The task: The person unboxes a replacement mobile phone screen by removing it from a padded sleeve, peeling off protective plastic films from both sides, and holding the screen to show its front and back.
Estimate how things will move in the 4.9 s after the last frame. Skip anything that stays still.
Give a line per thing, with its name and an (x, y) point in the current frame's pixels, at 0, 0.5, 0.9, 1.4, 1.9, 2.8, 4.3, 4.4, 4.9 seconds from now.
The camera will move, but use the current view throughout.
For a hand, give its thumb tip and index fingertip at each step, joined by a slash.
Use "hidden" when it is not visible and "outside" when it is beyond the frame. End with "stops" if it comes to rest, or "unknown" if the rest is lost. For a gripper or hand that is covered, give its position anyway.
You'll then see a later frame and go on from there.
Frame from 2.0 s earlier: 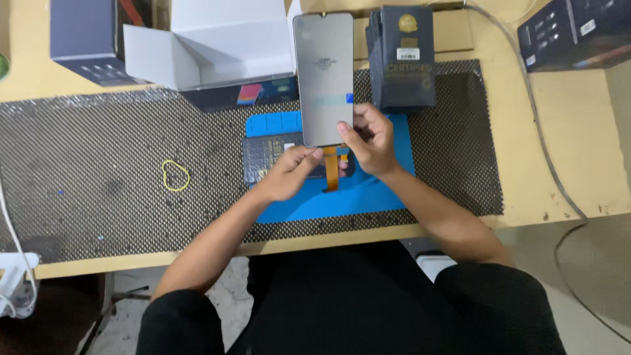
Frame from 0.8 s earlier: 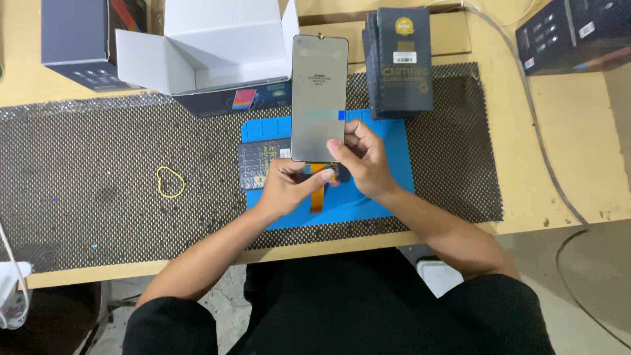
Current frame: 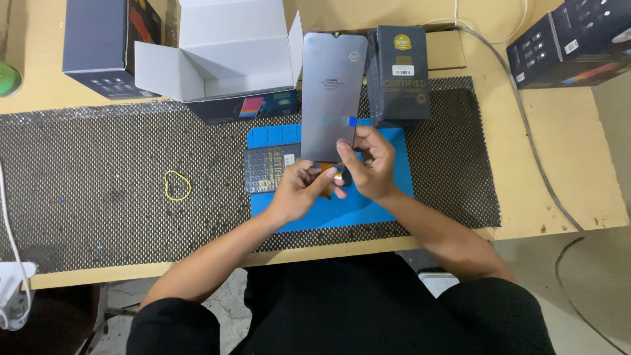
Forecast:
phone screen with orange flex cable: (332, 99) (394, 56) (370, 69) (338, 97) (337, 100) (342, 110) (344, 130) (339, 135) (301, 110)
clear film strip with blue pull tab: (340, 121) (397, 76) (372, 88) (343, 117) (342, 121) (348, 128) (344, 140) (335, 142) hidden
left hand: (338, 180)/(343, 178) (349, 192)/(347, 170) (352, 211)/(355, 209) (333, 189)/(332, 185) (332, 189)/(330, 182) (332, 182)/(343, 177) (324, 171)/(334, 166) (304, 160)/(320, 156) (255, 134)/(259, 128)
right hand: (346, 149)/(347, 145) (391, 107)/(389, 99) (372, 116)/(371, 107) (345, 144)/(344, 134) (345, 151)/(345, 140) (355, 153)/(359, 149) (339, 175)/(338, 166) (333, 179)/(330, 167) (363, 122)/(357, 115)

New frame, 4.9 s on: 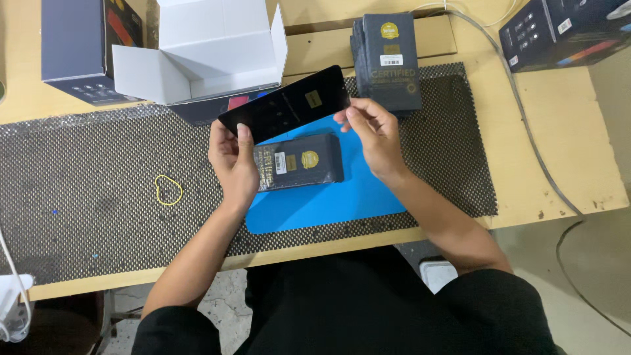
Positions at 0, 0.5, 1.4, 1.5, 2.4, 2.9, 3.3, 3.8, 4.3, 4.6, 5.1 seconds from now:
phone screen with orange flex cable: (286, 106) (292, 104) (286, 92) (282, 92) (269, 106) (263, 118) (264, 116) (275, 113) (300, 141) stops
clear protective film with gold label: (286, 106) (292, 104) (288, 131) (285, 127) (284, 150) (265, 169) (268, 166) (286, 117) (299, 126) stops
left hand: (240, 134)/(244, 128) (250, 128)/(252, 115) (268, 137)/(259, 124) (264, 135)/(255, 125) (252, 158)/(241, 127) (239, 157)/(229, 104) (239, 160)/(227, 100) (264, 143)/(263, 121) (265, 128)/(277, 130) (260, 133)/(267, 144) (256, 128)/(266, 142)
right hand: (350, 116)/(344, 109) (354, 104)/(357, 101) (334, 161)/(334, 161) (347, 145)/(346, 144) (350, 132)/(347, 134) (332, 166)/(333, 166) (337, 158)/(336, 160) (351, 125)/(358, 131) (359, 117)/(359, 127) (364, 116)/(364, 123) (360, 123)/(361, 130)

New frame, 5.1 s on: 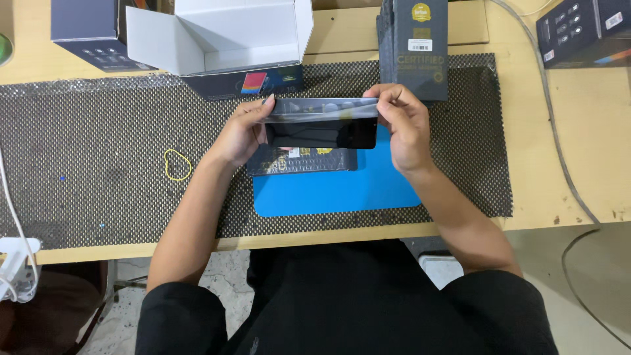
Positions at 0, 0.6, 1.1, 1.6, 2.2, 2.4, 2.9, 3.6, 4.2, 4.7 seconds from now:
phone screen with orange flex cable: (319, 126) (322, 126) (318, 80) (308, 65) (318, 81) (321, 84) (320, 79) (331, 90) (332, 86) (348, 101)
clear protective film with gold label: (319, 109) (331, 114) (313, 106) (320, 122) (324, 93) (327, 92) (321, 80) (331, 90) (332, 86) (348, 101)
left hand: (272, 106)/(280, 121) (285, 115)/(292, 132) (288, 125)/(286, 107) (284, 127)/(274, 91) (299, 135)/(293, 98) (302, 137)/(296, 97) (298, 129)/(290, 87) (300, 136)/(298, 101) (305, 136)/(295, 93) (323, 145)/(301, 99)
right hand: (383, 108)/(384, 115) (393, 106)/(399, 117) (389, 111)/(392, 117) (396, 101)/(393, 106) (406, 88)/(402, 99) (403, 86)/(401, 95) (374, 115)/(369, 120) (358, 123)/(350, 97) (366, 115)/(369, 76) (363, 117)/(365, 91)

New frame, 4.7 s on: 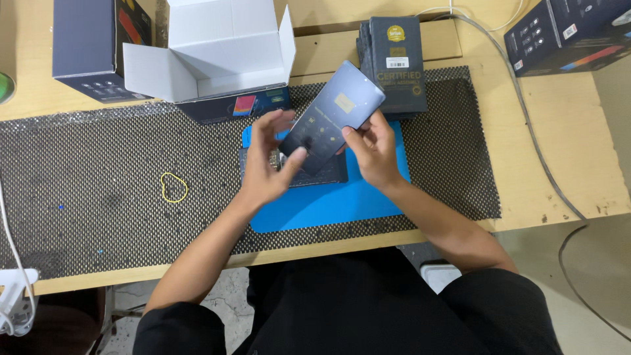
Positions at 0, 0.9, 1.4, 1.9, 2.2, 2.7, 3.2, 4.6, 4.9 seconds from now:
phone screen with orange flex cable: (332, 118) (277, 99) (301, 107) (320, 94) (320, 91) (316, 96) (311, 102) (331, 81) (297, 113)
clear film strip with blue pull tab: hidden (293, 120) (316, 127) (329, 112) (330, 111) (325, 115) (320, 119) (338, 102) (308, 131)
left hand: (312, 160)/(288, 119) (266, 137)/(277, 114) (303, 155)/(302, 124) (331, 165)/(335, 158) (314, 164)/(328, 172) (325, 174)/(328, 171) (331, 174)/(329, 163) (285, 156)/(284, 138) (302, 155)/(302, 137)
right hand: (348, 131)/(348, 108) (318, 161)/(313, 137) (326, 155)/(321, 138) (337, 141)/(332, 121) (339, 140)/(334, 119) (331, 144)/(326, 123) (328, 147)/(325, 126) (341, 132)/(339, 117) (318, 160)/(317, 137)

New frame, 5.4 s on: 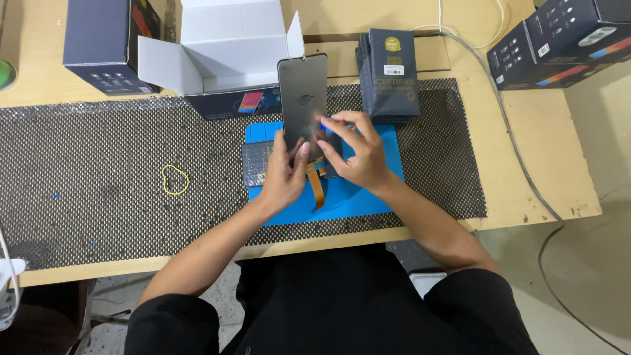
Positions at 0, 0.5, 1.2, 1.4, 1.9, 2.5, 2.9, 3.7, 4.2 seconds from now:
phone screen with orange flex cable: (305, 109) (316, 124) (287, 109) (293, 113) (308, 116) (318, 121) (318, 119) (315, 129) (322, 130)
clear film strip with blue pull tab: (315, 127) (320, 148) (267, 126) (272, 130) (324, 133) (331, 138) (328, 142) (321, 151) (330, 149)
left hand: (309, 150)/(308, 133) (314, 161)/(308, 135) (276, 136)/(272, 116) (282, 141)/(281, 119) (313, 154)/(307, 127) (316, 160)/(313, 138) (315, 148)/(313, 127) (304, 142)/(306, 137) (318, 148)/(317, 141)
right hand: (321, 144)/(322, 124) (320, 152)/(317, 149) (311, 173)/(329, 112) (309, 167)/(322, 116) (320, 155)/(320, 150) (321, 140)/(326, 155) (330, 136)/(323, 154) (320, 150)/(330, 172) (337, 142)/(328, 118)

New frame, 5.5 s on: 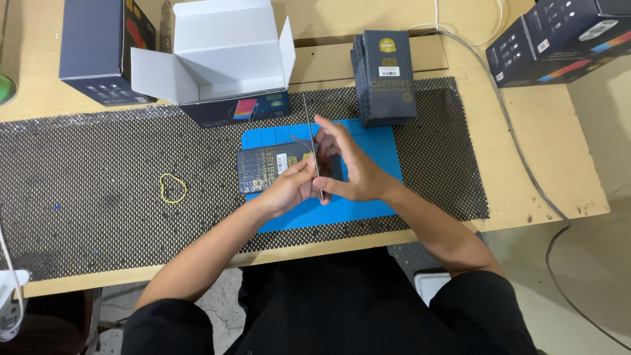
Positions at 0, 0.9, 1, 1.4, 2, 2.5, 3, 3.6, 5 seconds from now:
phone screen with orange flex cable: (313, 146) (309, 138) (309, 139) (303, 133) (300, 142) (309, 180) (312, 174) (294, 149) (320, 119)
left hand: (314, 167)/(334, 171) (309, 157)/(325, 166) (309, 157)/(323, 166) (299, 151)/(314, 154) (301, 161)/(297, 129) (315, 217)/(308, 194) (320, 215)/(310, 183) (295, 153)/(279, 122) (308, 163)/(300, 129)
right hand: (315, 187)/(319, 123) (311, 202)/(306, 139) (311, 203)/(306, 140) (315, 198)/(312, 134) (302, 197)/(309, 126) (299, 199)/(304, 142) (301, 193)/(304, 141) (310, 179)/(302, 142) (325, 142)/(336, 121)

